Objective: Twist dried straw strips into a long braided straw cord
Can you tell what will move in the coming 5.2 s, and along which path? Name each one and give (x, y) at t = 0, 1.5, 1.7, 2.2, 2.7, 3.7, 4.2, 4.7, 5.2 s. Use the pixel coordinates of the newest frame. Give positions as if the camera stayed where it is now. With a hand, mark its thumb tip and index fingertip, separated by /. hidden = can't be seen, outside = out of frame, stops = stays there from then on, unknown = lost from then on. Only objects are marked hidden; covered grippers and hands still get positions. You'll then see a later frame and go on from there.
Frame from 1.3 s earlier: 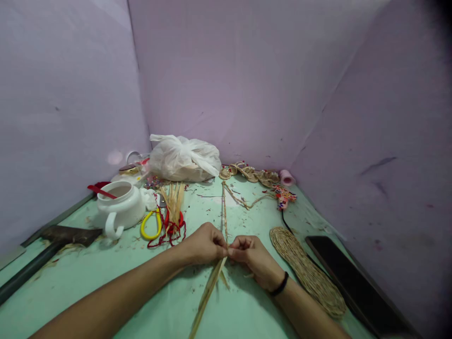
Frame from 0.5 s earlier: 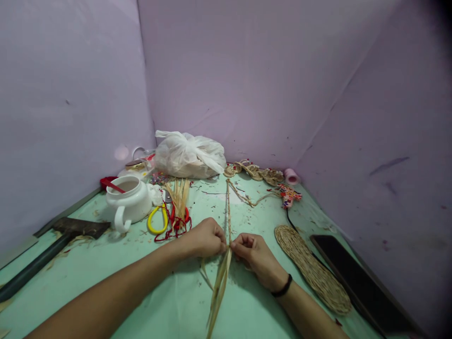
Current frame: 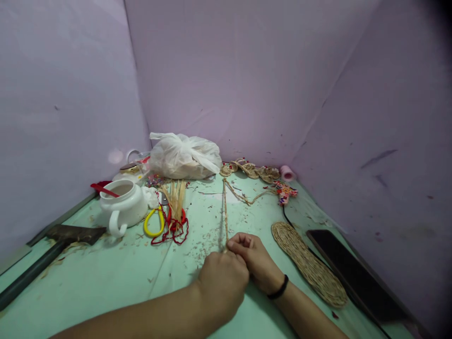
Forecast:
right hand: (226, 243)/(233, 249) (229, 248)/(234, 247) (228, 249)/(234, 248) (239, 252)/(242, 258) (236, 256)/(234, 264) (232, 249)/(236, 254) (229, 247)/(233, 252) (228, 249)/(231, 251) (230, 253)/(232, 254)

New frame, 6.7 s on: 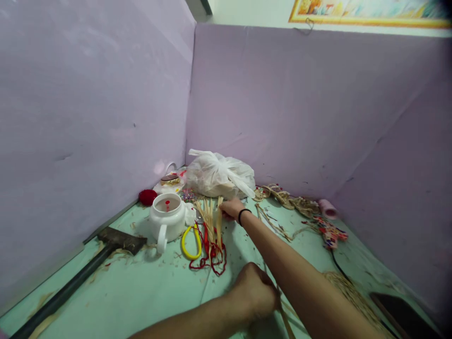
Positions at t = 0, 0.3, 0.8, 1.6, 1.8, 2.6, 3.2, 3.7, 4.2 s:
braided straw cord: (272, 266) (272, 265) (281, 268) (279, 266) (281, 264) (286, 265) (286, 267) (283, 265) (281, 264)
loose dried straw strip: (220, 218) (240, 216) (229, 222) (228, 226) stops
left hand: (275, 302)/(279, 298) (274, 302)/(282, 303) (286, 302)/(288, 303) (284, 298)/(281, 296) (288, 297)/(280, 295) (293, 301)/(281, 300) (296, 302)/(281, 301) (295, 303)/(277, 301) (291, 303)/(280, 307)
right hand: (219, 208)/(221, 208) (234, 202)/(233, 201) (232, 205)/(233, 203) (258, 224)/(259, 225) (296, 293)/(302, 304) (303, 313)/(313, 325) outside/(306, 338) (303, 311)/(299, 305) (291, 302)/(289, 309)

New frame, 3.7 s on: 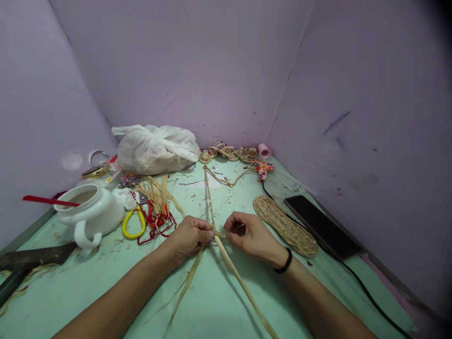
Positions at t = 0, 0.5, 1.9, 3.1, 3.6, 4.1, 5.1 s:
left hand: (218, 234)/(205, 239) (217, 235)/(209, 242) (208, 240)/(203, 247) (213, 242)/(214, 248) (216, 241)/(210, 249) (215, 244)/(211, 251) (214, 261)/(215, 264)
right hand: (228, 236)/(226, 233) (221, 234)/(221, 240) (215, 237)/(219, 241) (213, 240)/(216, 240) (222, 239)/(222, 245) (221, 256)/(225, 269) (210, 241)/(218, 244)

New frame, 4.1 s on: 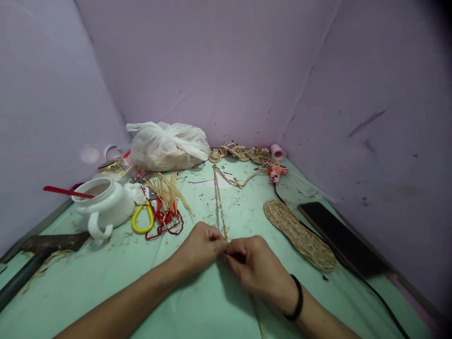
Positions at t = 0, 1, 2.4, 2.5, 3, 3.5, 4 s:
left hand: (222, 246)/(218, 254) (220, 264)/(221, 267) (219, 250)/(220, 255) (220, 249)/(222, 256) (217, 253)/(213, 266) (225, 244)/(219, 258) (223, 252)/(219, 257)
right hand: (228, 259)/(231, 274) (218, 243)/(225, 246) (225, 252)/(232, 265) (228, 236)/(232, 248) (222, 249)/(228, 250) (220, 248)/(226, 251) (224, 251)/(226, 254)

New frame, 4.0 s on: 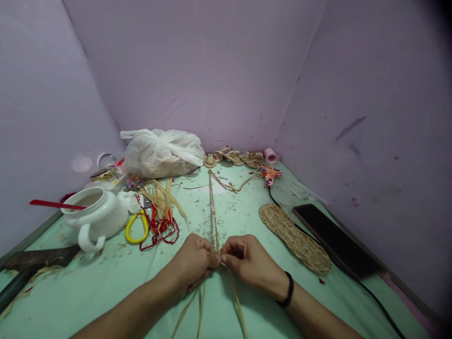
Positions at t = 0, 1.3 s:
right hand: (220, 259)/(222, 263) (208, 219)/(208, 224)

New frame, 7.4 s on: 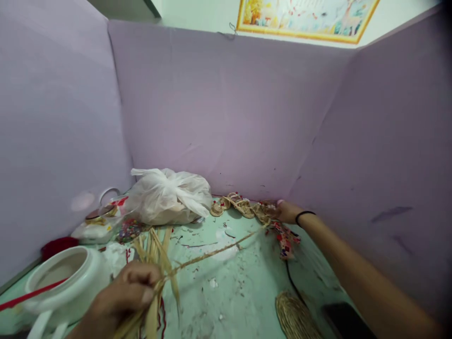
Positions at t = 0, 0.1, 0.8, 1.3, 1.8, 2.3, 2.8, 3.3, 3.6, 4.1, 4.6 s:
braided straw cord: (219, 250) (226, 243) (215, 222) (217, 225) (210, 222) (216, 222) (215, 225) (215, 230) (216, 222) stops
left hand: (143, 297)/(147, 301) (164, 271)/(163, 276) (207, 226)/(205, 232) (205, 227)/(202, 232) (202, 217)/(201, 223) (207, 225)/(206, 230) (215, 226)/(210, 232) (211, 233)/(210, 238) (213, 226)/(213, 231) stops
right hand: (264, 204)/(267, 207) (252, 208)/(252, 210) (215, 212)/(209, 224) (222, 219)/(222, 224) (210, 222)/(210, 224) (218, 219)/(221, 218) (215, 223)/(216, 223) (218, 228)/(222, 220) (219, 219)/(222, 214) (218, 217)/(218, 216) (217, 223)/(214, 221)

